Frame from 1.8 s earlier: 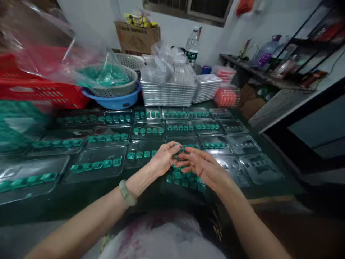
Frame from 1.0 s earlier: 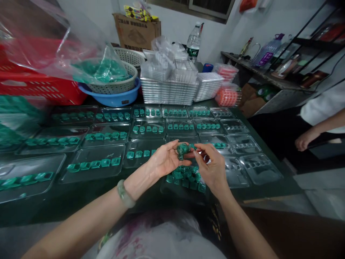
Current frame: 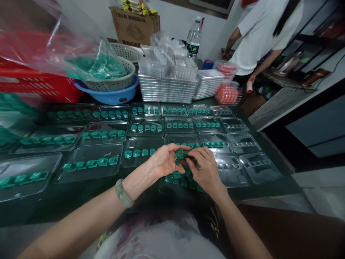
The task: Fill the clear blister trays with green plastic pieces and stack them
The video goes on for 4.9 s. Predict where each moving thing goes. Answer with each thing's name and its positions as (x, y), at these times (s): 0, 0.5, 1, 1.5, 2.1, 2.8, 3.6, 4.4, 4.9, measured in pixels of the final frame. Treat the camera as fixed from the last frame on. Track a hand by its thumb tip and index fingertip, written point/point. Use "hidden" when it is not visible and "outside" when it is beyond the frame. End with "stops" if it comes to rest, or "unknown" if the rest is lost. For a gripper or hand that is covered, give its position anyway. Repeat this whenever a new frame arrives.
handful of green plastic pieces: (180, 155) (177, 162) (176, 160) (182, 168) (180, 168) (178, 168) (170, 153) (172, 152) (169, 156)
green square plastic piece: (186, 156) (190, 154) (188, 153) (194, 154) (192, 155) (195, 154) (190, 149) (190, 157) (187, 160)
left hand: (182, 147)/(189, 148) (189, 151)/(187, 156) (186, 146)/(180, 154) (194, 152)/(194, 161) (191, 151)/(190, 159) (188, 154)/(179, 159) (186, 149)/(188, 151) (187, 153)/(184, 158) (185, 155)/(182, 160)
right hand: (190, 159)/(187, 158) (195, 155)/(192, 156) (193, 156)/(192, 157) (196, 155)/(194, 153) (195, 157)/(194, 153) (199, 152)/(199, 150) (195, 151)/(192, 146) (194, 157)/(188, 159) (190, 158)/(194, 162)

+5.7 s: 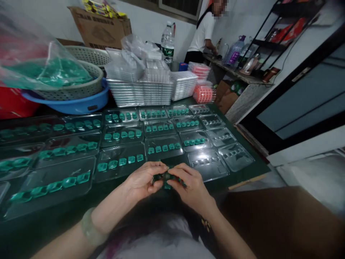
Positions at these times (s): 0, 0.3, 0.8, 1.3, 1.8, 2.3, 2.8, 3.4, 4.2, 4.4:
handful of green plastic pieces: (157, 178) (164, 178) (139, 166) (136, 165) (133, 165) (139, 176) (156, 181) (145, 175) (161, 175) (161, 176)
green square plastic piece: (167, 174) (184, 173) (213, 138) (206, 139) stops
left hand: (169, 167)/(164, 169) (175, 168)/(175, 168) (148, 157)/(149, 155) (145, 156)/(146, 155) (136, 155)/(142, 154) (148, 165)/(150, 164) (166, 166)/(168, 166) (156, 161)/(157, 162) (178, 173)/(174, 176) (176, 170)/(171, 172)
right hand: (172, 180)/(165, 173) (189, 179)/(184, 173) (213, 138)/(212, 135) (209, 140)/(205, 139) (209, 146)/(205, 138) (188, 189)/(186, 186) (194, 176)/(189, 173) (182, 176)/(179, 172) (180, 175)/(179, 168) (179, 174)/(176, 170)

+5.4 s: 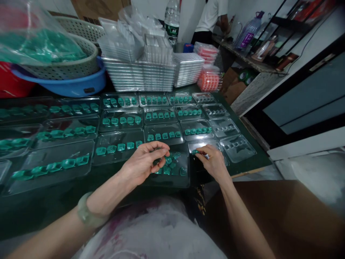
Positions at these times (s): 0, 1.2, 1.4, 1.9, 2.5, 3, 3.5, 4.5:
handful of green plastic pieces: (156, 161) (170, 171) (173, 173) (174, 173) (137, 158) (138, 157) (138, 156) (169, 170)
green square plastic piece: (195, 152) (182, 165) (185, 164) (193, 163) (194, 152) stops
green square plastic piece: hidden hidden hidden hidden hidden hidden (161, 163) (182, 163)
left hand: (170, 150)/(169, 150) (185, 159)/(181, 170) (187, 159)/(183, 165) (186, 161)/(187, 166) (149, 147)/(152, 146) (145, 150)/(148, 150) (152, 154)/(155, 155) (181, 158)/(180, 164)
right hand: (198, 153)/(197, 150) (188, 168)/(185, 164) (190, 169)/(189, 163) (198, 166)/(196, 160) (199, 153)/(193, 152) (201, 154)/(194, 145) (165, 164)/(162, 167) (190, 166)/(186, 160)

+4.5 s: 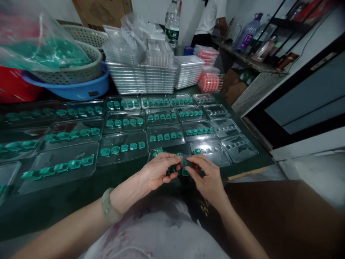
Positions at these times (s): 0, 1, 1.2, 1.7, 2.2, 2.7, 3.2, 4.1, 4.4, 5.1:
handful of green plastic pieces: (172, 170) (142, 158) hidden hidden hidden hidden hidden (168, 170) (159, 162) (140, 155)
green square plastic piece: (184, 163) (201, 151) stops
green square plastic piece: hidden hidden hidden hidden hidden (160, 148) (165, 152) (180, 162) (211, 148) (208, 150)
left hand: (183, 158)/(183, 164) (155, 146)/(156, 150) (145, 147)/(146, 148) (147, 148)/(147, 151) (157, 150)/(158, 149) (154, 146)/(155, 145) (165, 151)/(160, 156) (181, 155)/(179, 165) (172, 150)/(173, 155) (151, 144)/(152, 145)
right hand: (192, 166)/(188, 159) (203, 152)/(199, 151) (206, 152)/(202, 144) (159, 154)/(162, 152) (169, 146)/(166, 148) (160, 150)/(163, 149) (159, 161)/(165, 154) (186, 169)/(185, 165) (214, 149)/(214, 147) (212, 151)/(209, 147)

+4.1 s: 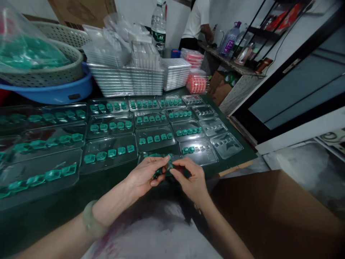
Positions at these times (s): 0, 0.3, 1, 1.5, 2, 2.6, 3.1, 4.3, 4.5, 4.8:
handful of green plastic pieces: (158, 173) (148, 165) (129, 159) hidden hidden hidden (141, 165) (123, 159) (96, 148) (126, 165)
green square plastic piece: (170, 163) (200, 148) stops
green square plastic piece: hidden hidden hidden hidden (156, 154) (154, 150) (153, 152) (133, 143) (102, 130) (139, 150)
left hand: (170, 156)/(169, 167) (161, 152)/(163, 157) (140, 148)/(142, 149) (139, 155)/(141, 155) (154, 154)/(154, 156) (157, 148)/(156, 148) (153, 149)/(152, 155) (126, 138)/(120, 142) (104, 129)/(100, 135) (142, 149)/(140, 153)
right hand: (176, 170)/(175, 166) (203, 148)/(203, 146) (201, 151)/(199, 147) (158, 161)/(154, 157) (161, 155)/(159, 150) (156, 156)/(157, 147) (157, 157)/(157, 150) (163, 168)/(164, 162) (168, 161)/(165, 158) (162, 152)/(154, 148)

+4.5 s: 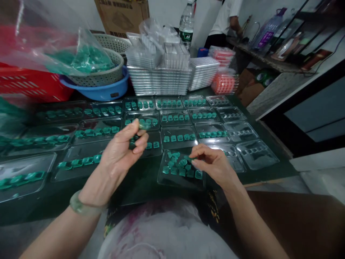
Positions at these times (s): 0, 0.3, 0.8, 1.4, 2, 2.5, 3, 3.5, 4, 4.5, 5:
handful of green plastic pieces: (134, 141) (157, 160) (176, 168) (183, 167) (164, 158) (160, 159) (159, 163) hidden hidden hidden hidden
green square plastic piece: (142, 126) (172, 147) (190, 159) (230, 155) (228, 153) (230, 154) stops
left hand: (141, 125)/(138, 129) (171, 147)/(169, 150) (190, 155)/(189, 164) (196, 155)/(197, 163) (176, 148)/(178, 152) (171, 149)/(173, 153) (170, 153)/(172, 156) (165, 156)/(167, 158) (166, 155)/(167, 156) (171, 154)/(172, 156) (175, 153)/(177, 154)
right hand: (193, 162)/(192, 158) (186, 151)/(179, 147) (191, 166)/(189, 159) (228, 161)/(227, 154) (230, 154)/(229, 152) (229, 155)/(232, 156) (228, 155)/(225, 153) (228, 154)/(225, 152) (192, 163)/(185, 162) (186, 163)/(186, 165) (189, 159)/(186, 159)

